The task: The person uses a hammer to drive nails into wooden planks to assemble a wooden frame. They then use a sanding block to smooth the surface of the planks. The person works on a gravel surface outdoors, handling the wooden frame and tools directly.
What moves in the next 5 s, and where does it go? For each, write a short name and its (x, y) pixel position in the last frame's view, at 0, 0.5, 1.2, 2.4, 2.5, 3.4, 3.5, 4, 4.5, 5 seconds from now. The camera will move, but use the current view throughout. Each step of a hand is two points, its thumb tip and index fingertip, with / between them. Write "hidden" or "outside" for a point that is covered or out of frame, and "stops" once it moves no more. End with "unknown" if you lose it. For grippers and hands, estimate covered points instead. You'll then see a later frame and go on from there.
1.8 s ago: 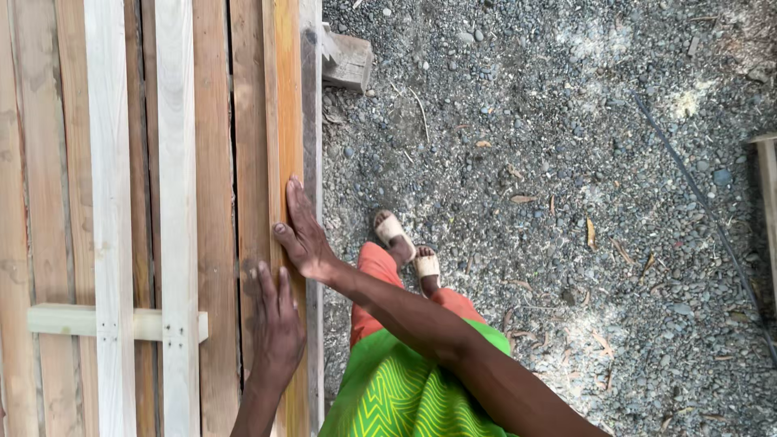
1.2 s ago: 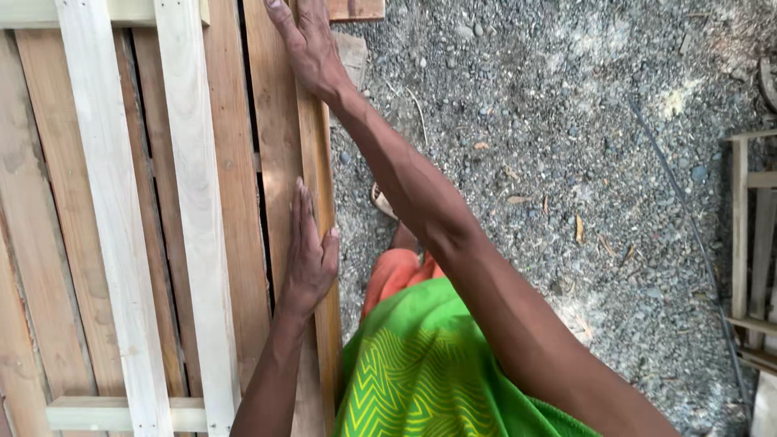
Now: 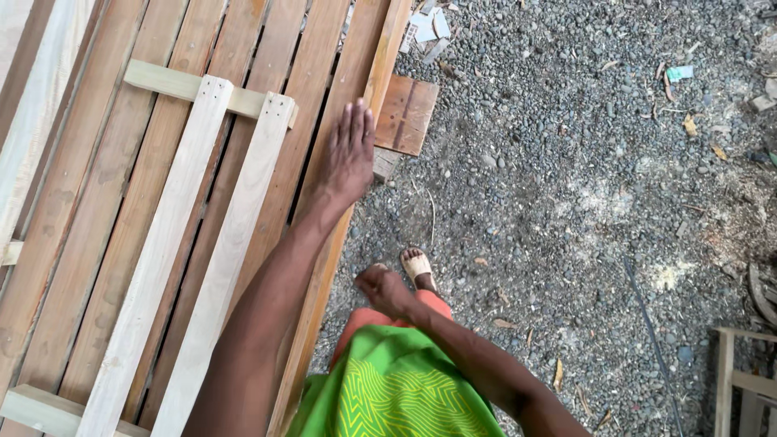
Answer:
left hand: (353, 150)/(366, 107) (334, 239)/(336, 207) (317, 199)/(322, 166) outside outside outside outside outside outside outside
right hand: (362, 281)/(363, 280) (489, 277)/(492, 284) (470, 279)/(470, 280) (197, 185)/(167, 164) (187, 266)/(174, 231) (187, 314)/(157, 299) (200, 358)/(159, 345) outside outside outside

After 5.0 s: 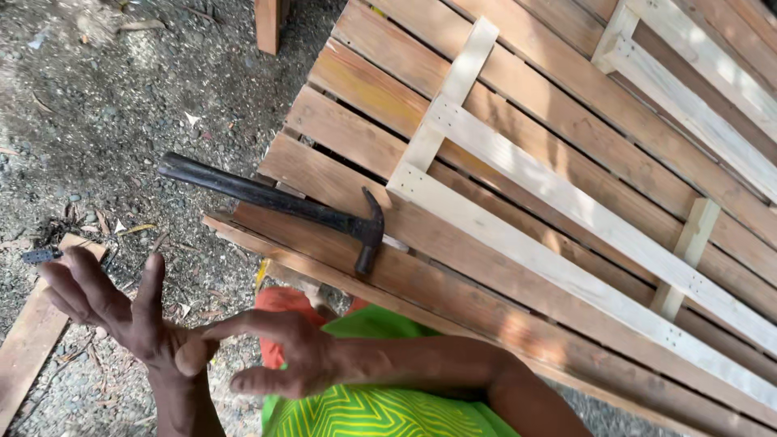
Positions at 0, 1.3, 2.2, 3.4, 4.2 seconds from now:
pale ladder-like wooden frame: (619, 249) (619, 249) (619, 249) (621, 89) (586, 113)
left hand: (192, 337)/(159, 244) (254, 255)/(266, 224) (368, 176)/(411, 151) (469, 83)/(501, 92) (510, 121)/(532, 123)
right hand: (242, 385)/(219, 333) (338, 247)/(383, 234) (444, 205)/(456, 206) (440, 167)/(459, 181) (489, 186)/(504, 194)

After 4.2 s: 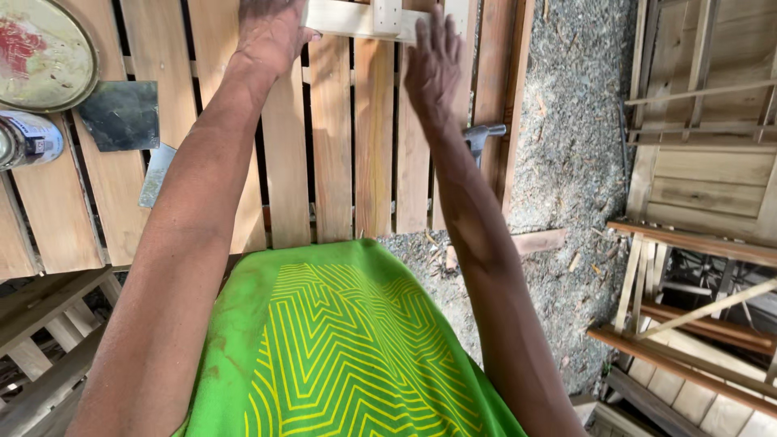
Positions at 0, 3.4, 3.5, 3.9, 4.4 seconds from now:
pale ladder-like wooden frame: (382, 17) hidden hidden outside hidden
dark metal scraper blade: (121, 115) (121, 115) (121, 115) (75, 90) (160, 134)
right hand: (409, 50)/(416, 23) (313, 170)/(342, 127) (294, 203)/(316, 170) (40, 147)/(5, 88) (138, 163)/(101, 131)

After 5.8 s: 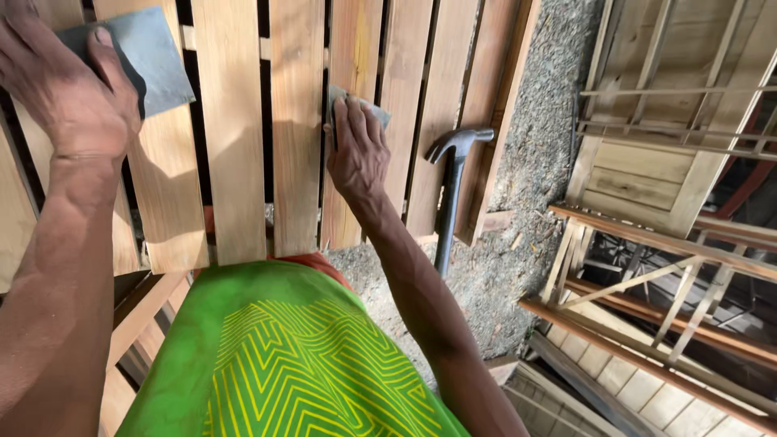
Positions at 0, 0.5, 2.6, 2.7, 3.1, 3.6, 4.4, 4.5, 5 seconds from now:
dark metal scraper blade: (358, 113) (361, 50) (434, 227) (434, 229) (456, 228) (490, 241) (497, 274) (497, 273) (495, 266)
left hand: (92, 60)/(30, 5) (97, 77)/(30, 28) unknown
right hand: (327, 99)/(344, 71) (335, 74)/(345, 45) (441, 210)/(431, 221) (442, 206)/(431, 221) (473, 204)/(455, 221) (503, 247)/(484, 243) (525, 255)/(503, 265) stops

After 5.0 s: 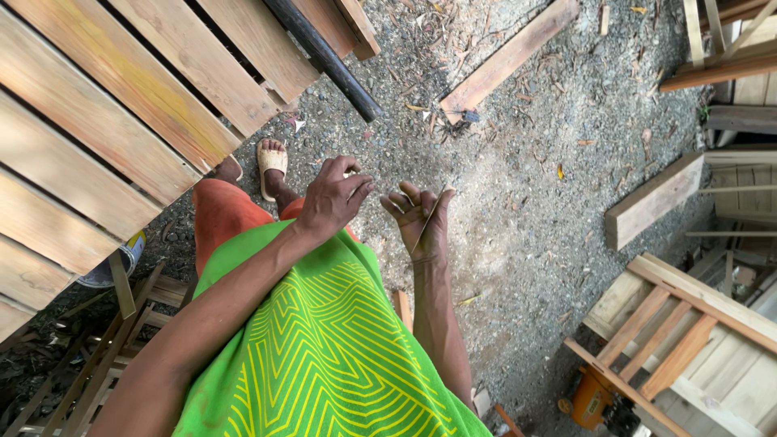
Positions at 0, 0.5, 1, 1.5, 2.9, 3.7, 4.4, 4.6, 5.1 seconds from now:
dark metal scraper blade: (429, 222) (390, 225) (215, 216) (205, 194) (207, 169) (190, 150) (205, 179) (161, 108) (161, 116)
left hand: (374, 190)/(370, 182) (371, 205)/(382, 182) (264, 254)/(264, 237) outside (27, 216)/(25, 226) (20, 225)/(14, 229) (10, 240)/outside (18, 241)/outside (24, 246)/outside
right hand: (456, 194)/(428, 214) (410, 215)/(393, 209) (225, 243)/(190, 223) (204, 226)/(182, 200) (215, 198)/(191, 182) (199, 181)/(177, 162) (191, 182)/(168, 162) (166, 138)/(139, 118) (158, 129)/(139, 112)

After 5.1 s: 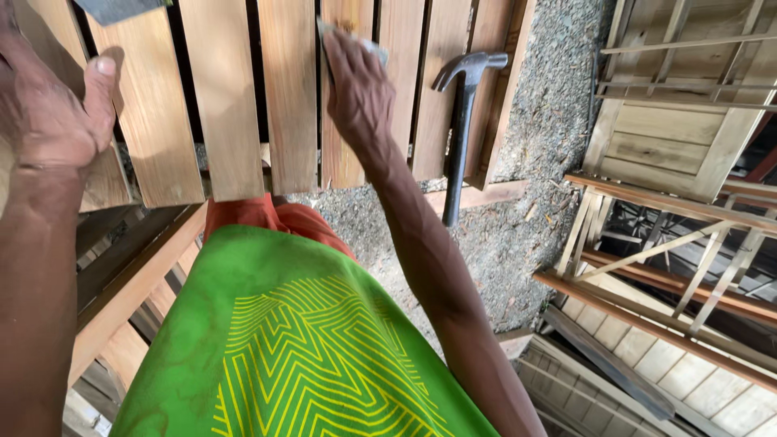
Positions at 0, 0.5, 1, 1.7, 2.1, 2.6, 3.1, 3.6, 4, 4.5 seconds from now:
dark metal scraper blade: (354, 51) (365, 78) (372, 33) outside (409, 218) (436, 285) (492, 299) (499, 255) (493, 254) (433, 236)
light grey metal scraper blade: (121, 7) (121, 7) (121, 7) (121, 7) (121, 7) (87, 35) (339, 277) (529, 348) (553, 366) (605, 302)
left hand: (103, 85)/(16, 22) (110, 86)/(11, 24) (105, 104)/(7, 44) (85, 90)/outside (81, 71)/outside (121, 40)/outside (248, 160)/(231, 155) (471, 304)/(489, 256) (494, 332)/(485, 250) (524, 255)/(473, 225)
right hand: (342, 59)/(335, 32) (356, 70)/(341, 52) (365, 42)/(347, 21) outside (411, 227)/(412, 208) (448, 284)/(446, 285) (517, 307)/(504, 298) (529, 256)/(502, 248) (523, 249)/(488, 255) (463, 230)/(444, 231)

